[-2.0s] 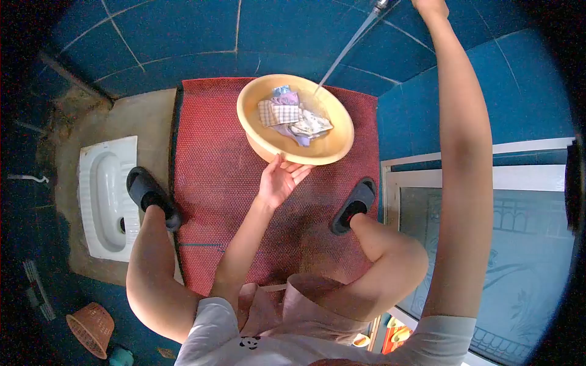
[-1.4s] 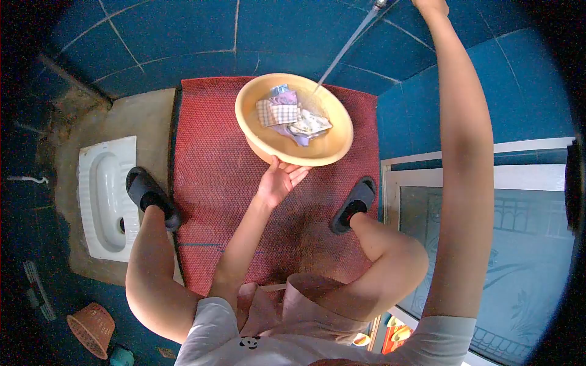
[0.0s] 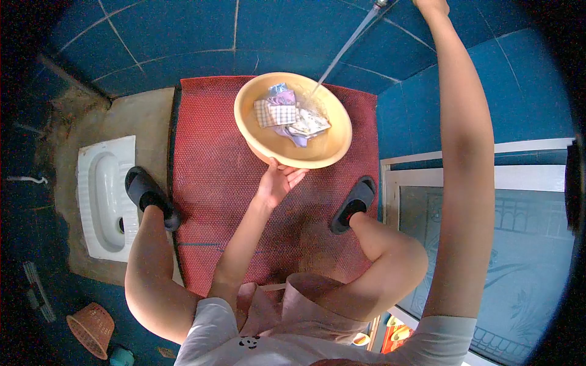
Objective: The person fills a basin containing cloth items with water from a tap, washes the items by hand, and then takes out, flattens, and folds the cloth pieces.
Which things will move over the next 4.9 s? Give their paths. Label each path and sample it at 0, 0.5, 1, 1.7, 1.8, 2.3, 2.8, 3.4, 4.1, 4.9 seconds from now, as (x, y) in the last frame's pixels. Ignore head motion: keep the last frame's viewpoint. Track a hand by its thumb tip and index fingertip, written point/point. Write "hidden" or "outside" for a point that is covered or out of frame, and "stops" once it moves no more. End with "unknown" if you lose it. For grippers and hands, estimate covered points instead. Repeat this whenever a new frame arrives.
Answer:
yellow plastic basin: (293, 121) (219, 217) (288, 170) (229, 194) (233, 190) (282, 147) (315, 119) (290, 73) (274, 74) (269, 69)
white floral drawstring pouch: (311, 122) (311, 122) (311, 122) (311, 122) (311, 122) (311, 122) (311, 122) (311, 122) (296, 87) hidden
white checkered cloth: (276, 113) (276, 113) (276, 113) (276, 113) (276, 113) (276, 113) (276, 113) (276, 113) (272, 134) hidden
blue patterned cloth: (278, 89) (278, 89) (278, 89) (278, 89) (278, 89) (278, 89) (278, 89) (278, 89) (278, 71) (237, 21)
pink-purple cloth: (283, 98) (283, 98) (283, 98) (283, 98) (283, 98) (283, 98) (283, 98) (267, 125) (277, 122) hidden
lavender cloth: (296, 137) (296, 137) (296, 137) (296, 137) (296, 137) (296, 137) (296, 137) (296, 137) (290, 118) (276, 74)
metal tap: hidden (377, 60) (410, 49) (375, 44) (377, 40) hidden hidden hidden outside outside
left hand: (273, 157)/(297, 159) (205, 236)/(223, 239) (261, 202)/(282, 204) (212, 220)/(230, 221) (214, 218)/(233, 215) (259, 191)/(268, 190) (297, 165)/(298, 162) (244, 75)/(241, 84) (226, 81)/(225, 91) (223, 77)/(223, 86)

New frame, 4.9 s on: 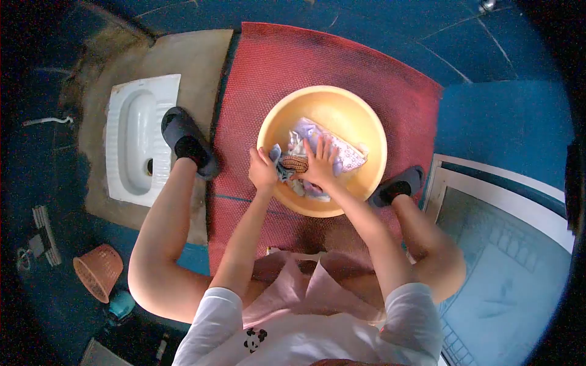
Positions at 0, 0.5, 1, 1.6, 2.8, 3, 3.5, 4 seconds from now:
blue patterned cloth: (277, 162) (277, 162) (277, 162) (277, 162) (289, 126) (291, 126) (296, 115) (296, 115)
lavender cloth: (331, 146) (333, 127) (337, 130) (335, 137) (315, 142) (328, 144) (326, 122) hidden
brown plaid cloth: (294, 165) (301, 147) (305, 147) (296, 144) (297, 148) (307, 142) hidden hidden
right hand: (294, 176)/(307, 140) (303, 156)/(310, 124) (307, 158)/(321, 131) (303, 160)/(321, 138) (303, 160)/(316, 141) (319, 157)/(326, 138) (337, 149)/(345, 134) (294, 180)/(298, 171)

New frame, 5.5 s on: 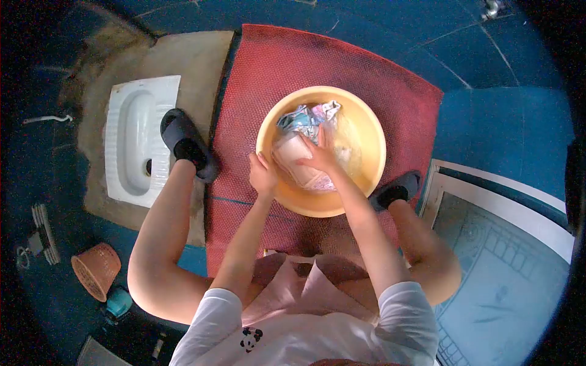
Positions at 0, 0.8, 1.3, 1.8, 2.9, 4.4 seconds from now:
pale pink cloth pouch: (298, 157) (298, 126) (296, 124) (307, 121) (354, 173) (354, 173)
right hand: (296, 162)/(303, 132) (300, 131)/(325, 138) (321, 152)/(289, 145) (305, 161)/(297, 139) (336, 130)/(347, 115) (288, 164)/(291, 145)

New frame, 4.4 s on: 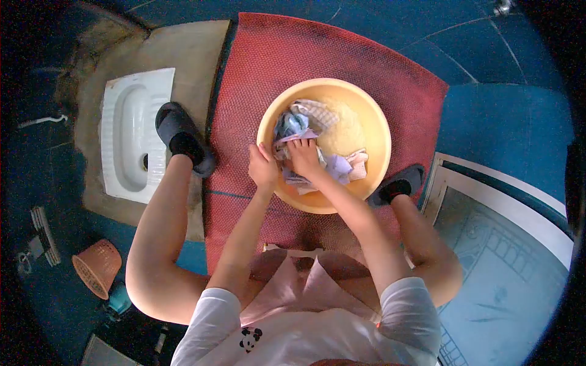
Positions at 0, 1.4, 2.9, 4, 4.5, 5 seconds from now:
yellow plastic basin: (324, 145) (357, 245) stops
white floral drawstring pouch: hidden outside (359, 343) (365, 331) (373, 332) (375, 338)
left hand: (263, 145)/(261, 152) outside/(395, 352) (384, 333)/(400, 323) (380, 320)/(398, 307) (367, 328)/(400, 315) (369, 340)/(402, 321)

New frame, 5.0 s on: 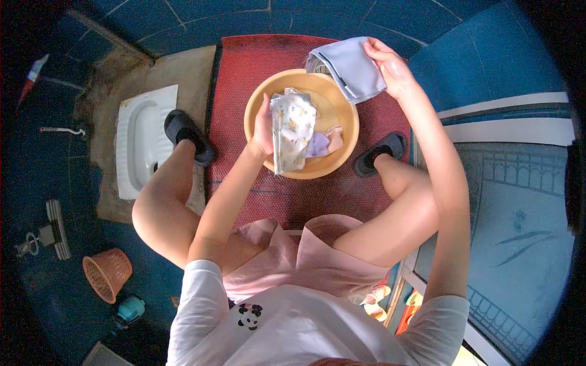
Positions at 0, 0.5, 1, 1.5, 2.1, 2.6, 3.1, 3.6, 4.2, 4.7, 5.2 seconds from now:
white floral drawstring pouch: (293, 131) (274, 117) (282, 118) (304, 96) (310, 96) (307, 94) (320, 91) (319, 91) (321, 95) (323, 101) (327, 109)
gray-blue cloth pouch: (350, 70) (301, 150) stops
left hand: (263, 94)/(303, 98) (235, 86)/(279, 86) (284, 112)/(278, 95) (263, 97)/(271, 90) (261, 92)/(264, 90) (284, 112)/(280, 97) (278, 99)/(281, 100) (287, 119)/(283, 93) (289, 119)/(289, 121) (286, 116)/(287, 125) (274, 87)/(287, 91)
right hand: (364, 44)/(358, 42) (316, 97)/(313, 102) (294, 101)/(291, 93) (317, 90)/(313, 72) (323, 88)/(318, 71) (317, 88)/(313, 70) (332, 81)/(327, 63) (328, 82)/(323, 65) (329, 84)/(324, 68) (333, 84)/(328, 67) (338, 78)/(333, 74)

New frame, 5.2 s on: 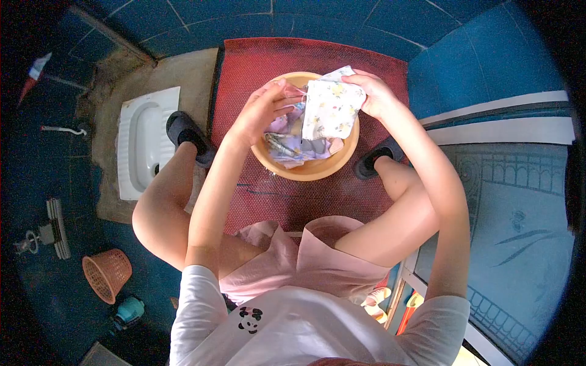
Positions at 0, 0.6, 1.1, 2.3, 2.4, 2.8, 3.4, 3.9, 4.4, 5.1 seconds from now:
white floral drawstring pouch: (332, 106) (321, 102) (314, 93) (331, 116) (329, 119) (292, 107) (316, 99) (326, 90) (327, 84) (321, 95)
left hand: (285, 84)/(296, 88) (306, 97)/(303, 94) (276, 83)/(283, 84) (267, 92)/(283, 111) (273, 99)/(292, 120) (267, 94)/(267, 81) (267, 81)/(281, 85) (264, 79)/(279, 90) (251, 71)/(266, 81) (224, 66)/(241, 75)
right hand: (343, 78)/(338, 74) (328, 92)/(349, 52) (322, 88)/(345, 49) (343, 116)/(309, 66) (343, 118)/(311, 64) (327, 130)/(323, 81) (322, 96)/(313, 84) (334, 92)/(324, 76) (335, 91)/(327, 67) (332, 92)/(321, 78)

